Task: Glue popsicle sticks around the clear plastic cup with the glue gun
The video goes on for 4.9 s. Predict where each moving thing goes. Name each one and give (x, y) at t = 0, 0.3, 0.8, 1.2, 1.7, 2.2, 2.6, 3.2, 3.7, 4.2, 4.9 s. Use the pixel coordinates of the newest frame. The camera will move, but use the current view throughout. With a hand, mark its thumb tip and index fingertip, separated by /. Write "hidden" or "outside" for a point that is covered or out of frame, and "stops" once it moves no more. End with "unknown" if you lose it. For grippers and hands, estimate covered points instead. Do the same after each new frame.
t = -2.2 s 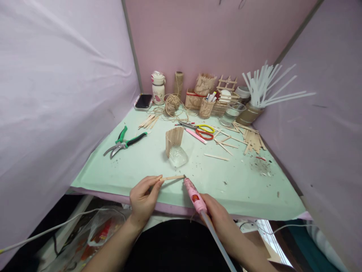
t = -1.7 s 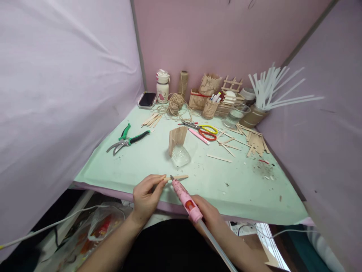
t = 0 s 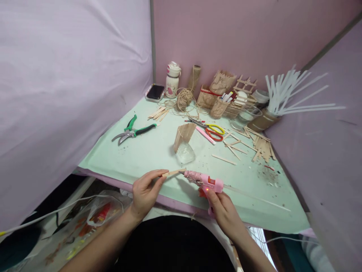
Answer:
left hand: (164, 177)/(166, 173) (163, 176)/(166, 172) (164, 176)/(166, 172) (163, 177)/(166, 172) (164, 177)/(166, 172) (164, 177)/(165, 172) (164, 177)/(166, 173) (163, 176)/(166, 173) (164, 178)/(168, 174) (167, 183)/(172, 177) (167, 183)/(172, 177)
right hand: (208, 186)/(199, 195) (209, 184)/(204, 195) (208, 183)/(201, 191) (208, 183)/(203, 195) (207, 183)/(205, 196) (207, 183)/(205, 196) (210, 184)/(208, 199) (203, 189)/(193, 197) (209, 185)/(200, 193) (207, 185)/(200, 198) (208, 187)/(203, 203)

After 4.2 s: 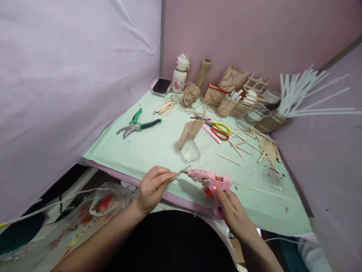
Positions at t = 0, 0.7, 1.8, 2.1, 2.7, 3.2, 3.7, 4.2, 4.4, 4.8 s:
pink hot glue gun: (212, 181) (212, 181) (213, 180) (215, 178) (214, 176) (215, 174) (216, 173) (267, 186) (274, 192) (262, 192)
wooden popsicle stick: (182, 171) (182, 171) (182, 171) (183, 172) (183, 171) (183, 171) (183, 171) (177, 162) (179, 151) (181, 145)
left hand: (172, 179)/(178, 174) (172, 179)/(178, 174) (172, 179)/(179, 174) (171, 179)/(178, 174) (172, 179)/(179, 174) (171, 178)/(178, 174) (171, 179)/(178, 174) (165, 164)/(168, 162) (170, 151)/(172, 148) (178, 146)/(181, 144)
right hand: (214, 184)/(205, 196) (216, 186)/(207, 201) (216, 183)/(207, 197) (218, 181)/(210, 195) (217, 178)/(211, 194) (216, 176)/(212, 191) (216, 175)/(212, 189) (264, 190)/(255, 184) (269, 195)/(273, 200) (262, 196)/(272, 194)

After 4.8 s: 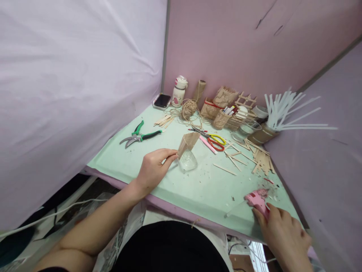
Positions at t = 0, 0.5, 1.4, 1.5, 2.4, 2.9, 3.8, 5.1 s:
wooden popsicle stick: (180, 155) (182, 159) (188, 162) (189, 160) stops
left hand: (177, 155)/(180, 154) (181, 158)/(184, 155) (176, 145)/(192, 138) (179, 146)/(187, 146) (187, 150)/(186, 154) (187, 150)/(186, 154) (187, 153)/(187, 156) (189, 154)/(188, 157)
right hand: (258, 207)/(267, 205) (183, 159)/(183, 158) (197, 156)/(195, 159) (198, 156)/(196, 157) (197, 157)/(196, 158) (197, 156)/(195, 158) (196, 155)/(195, 157) (196, 154)/(199, 159)

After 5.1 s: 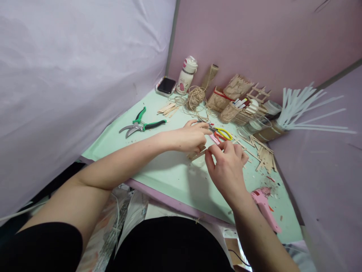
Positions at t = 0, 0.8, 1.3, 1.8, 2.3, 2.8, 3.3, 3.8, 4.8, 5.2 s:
wooden popsicle stick: (199, 155) (198, 155) (198, 156) (198, 155) (199, 155) (212, 140) (212, 146) (213, 148) (203, 151) (201, 152)
clear plastic cup with popsicle sticks: (196, 154) (197, 155) (196, 155) (197, 155) (197, 154) (212, 137) (218, 148) (218, 148) (207, 151) (204, 151)
left hand: (198, 149)/(196, 153) (199, 150)/(197, 154) (198, 151)/(196, 153) (199, 151)/(198, 154) (198, 150)/(199, 153) (209, 139)/(204, 135) (211, 142)/(205, 140) (212, 146)/(205, 143) (196, 147)/(196, 150) (197, 147)/(196, 150)
right hand: (207, 150)/(209, 155) (208, 151)/(208, 153) (207, 150)/(208, 154) (208, 150)/(208, 153) (207, 151)/(207, 152) (235, 160)/(234, 160) (226, 158)/(220, 161) (224, 159)/(218, 165) (211, 155)/(208, 142) (213, 155)/(207, 144)

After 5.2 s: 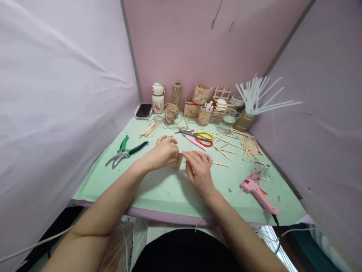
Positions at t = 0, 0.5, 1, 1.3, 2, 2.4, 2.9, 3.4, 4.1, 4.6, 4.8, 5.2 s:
clear plastic cup with popsicle sticks: (179, 160) (179, 158) (181, 165) (183, 159) (183, 153) (177, 152) stops
left hand: (176, 158)/(176, 161) (176, 158)/(176, 158) (176, 165)/(179, 161) (171, 160)/(180, 147) (183, 173)/(170, 135) (177, 169)/(168, 136) (190, 182)/(193, 185) (195, 190)/(196, 196) (202, 179)/(202, 180) (190, 177)/(190, 179) (200, 188)/(200, 187) (198, 185)/(197, 186)
right hand: (189, 161)/(181, 153) (194, 161)/(197, 142) (188, 170)/(193, 148) (180, 176)/(192, 152) (183, 178)/(196, 157) (226, 167)/(225, 158) (245, 142)/(243, 145) (225, 142)/(224, 137) (204, 189)/(207, 190) (203, 188)/(202, 191) (203, 188)/(201, 190) (203, 189)/(201, 196)

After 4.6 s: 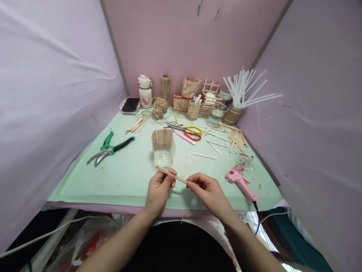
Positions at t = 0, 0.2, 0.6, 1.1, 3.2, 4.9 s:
pink hot glue gun: (241, 182) (241, 182) (241, 182) (241, 182) (243, 170) (189, 192)
wooden popsicle stick: (173, 175) (178, 180) (173, 172) (186, 189) (155, 190) (163, 190)
left hand: (174, 172)/(175, 174) (183, 182)/(184, 181) (182, 179)/(181, 180) (183, 190)/(190, 199) (155, 192)/(156, 186) (156, 203)/(164, 195)
right hand: (187, 182)/(186, 184) (187, 182)/(185, 184) (186, 183)/(185, 190) (189, 181)/(186, 179) (241, 180)/(231, 178) (191, 202)/(189, 203)

